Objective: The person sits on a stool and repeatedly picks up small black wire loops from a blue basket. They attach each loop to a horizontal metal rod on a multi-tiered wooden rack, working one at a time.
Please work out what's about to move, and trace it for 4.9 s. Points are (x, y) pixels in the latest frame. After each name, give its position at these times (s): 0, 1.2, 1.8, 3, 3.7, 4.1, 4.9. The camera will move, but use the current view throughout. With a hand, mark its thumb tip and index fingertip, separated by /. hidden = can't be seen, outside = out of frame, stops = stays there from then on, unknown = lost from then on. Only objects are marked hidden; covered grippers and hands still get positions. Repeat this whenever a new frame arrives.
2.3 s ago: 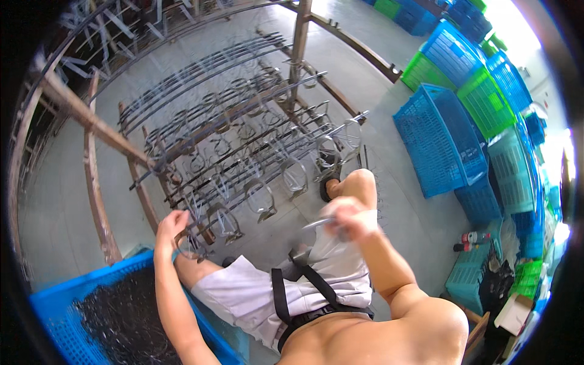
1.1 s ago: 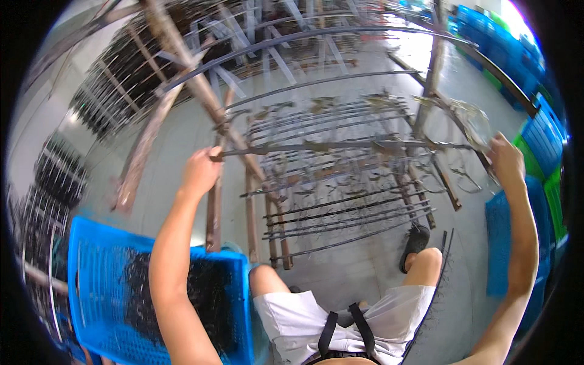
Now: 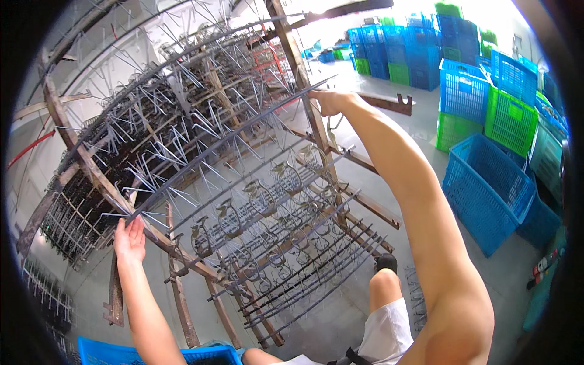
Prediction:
metal rod with wire prongs: (214, 148) (319, 291) (327, 288) (325, 293) stops
dark eyeglass frame: (334, 119) (372, 250) (417, 229) (370, 238) stops
bunch of dark eyeglass frames: hidden hidden hidden hidden outside outside (320, 339)
left hand: (117, 219)/(131, 220) (235, 340)/(241, 336) (254, 334)/(259, 332) outside outside outside (305, 345)/(308, 342)
right hand: (325, 114)/(303, 94) (377, 248)/(378, 246) (427, 216)/(427, 214) (384, 233)/(381, 233) (381, 235)/(376, 235) (377, 237)/(373, 235) (367, 294)/(367, 292)

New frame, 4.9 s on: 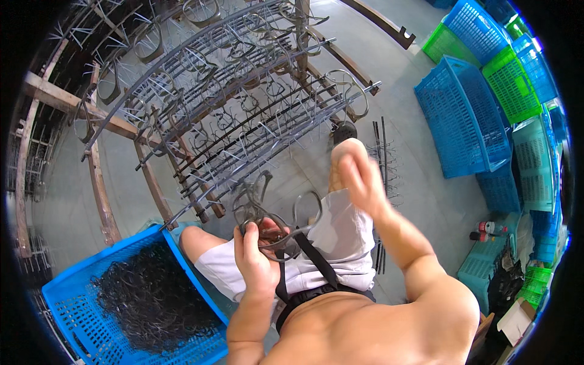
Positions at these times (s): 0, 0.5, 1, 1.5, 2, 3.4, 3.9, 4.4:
bunch of dark eyeglass frames: (272, 217) (290, 199) (296, 198) (291, 201) (279, 205) (266, 218) stops
left hand: (251, 226)/(255, 222) (307, 228)/(292, 223) (302, 230)/(298, 216) (295, 233)/(291, 225) (274, 234)/(279, 227) (255, 235)/(263, 237) stops
right hand: (340, 161)/(338, 157) (324, 199)/(319, 195) (334, 109)/(329, 103) (317, 110)/(314, 105) (325, 109)/(327, 103) (295, 126)/(290, 121) (292, 125)/(288, 119) (280, 122)/(277, 118)

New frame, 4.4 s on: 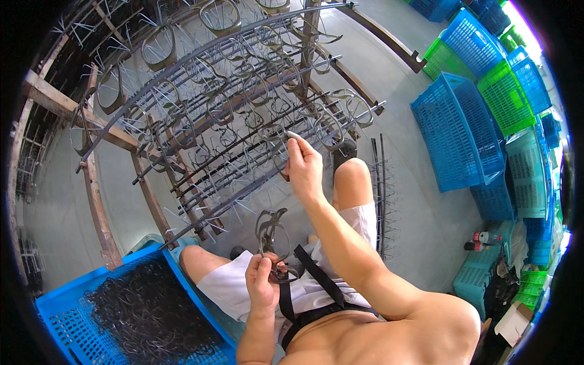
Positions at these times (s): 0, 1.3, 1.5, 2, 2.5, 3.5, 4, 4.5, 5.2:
bunch of dark eyeglass frames: (274, 244) (271, 244) (273, 245) (269, 247) (256, 252) (234, 259) (237, 265) (223, 272) (184, 280)
dark eyeglass frame: (279, 149) (281, 155) (281, 153) (287, 153) stops
dark eyeglass frame: hidden hidden hidden hidden hidden (256, 171) (249, 172) (251, 172) (249, 181)
left hand: (264, 260)/(271, 260) (276, 264)/(273, 255) (279, 266)/(275, 258) (276, 267)/(270, 259) (263, 265)/(262, 258) (239, 272)/(237, 271) (230, 291)/(216, 275) (217, 299)/(198, 282) (186, 294)/(167, 281)
right hand: (289, 142)/(285, 137) (293, 151)/(294, 141) (294, 148)/(296, 138) (297, 156)/(299, 145) (269, 262)/(257, 242) (266, 164)/(264, 155) (257, 168)/(257, 160) (255, 166)/(258, 156) (223, 253)/(223, 259)

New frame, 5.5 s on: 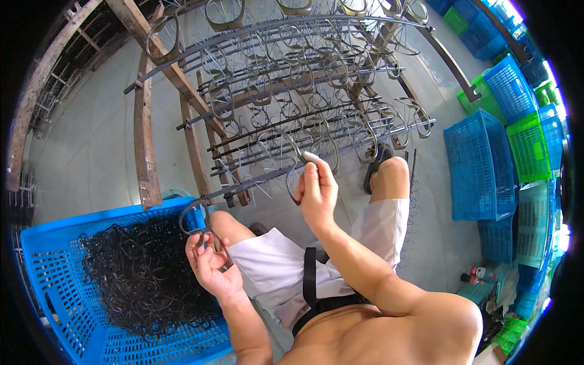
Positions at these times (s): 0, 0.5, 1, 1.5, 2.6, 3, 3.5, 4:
dark eyeglass frame: (296, 168) (281, 164) (270, 163) (272, 163) (276, 162) (279, 168) stops
dark eyeglass frame: (203, 232) (222, 246) (235, 231) (246, 230) (260, 222) (258, 213) (238, 180) (237, 181)
left hand: (207, 251)/(193, 236) (229, 258)/(212, 242) (230, 249)/(223, 228) (239, 246)/(232, 226) (251, 238)/(246, 220) (214, 232)/(190, 212) (224, 186)/(224, 180) (229, 190)/(226, 184)
right hand: (304, 168)/(297, 160) (295, 159)/(289, 156) (278, 162)/(281, 151) (279, 160)/(282, 150) (285, 168)/(288, 154) (260, 215)/(254, 209) (246, 180)/(247, 175) (247, 182)/(251, 168)

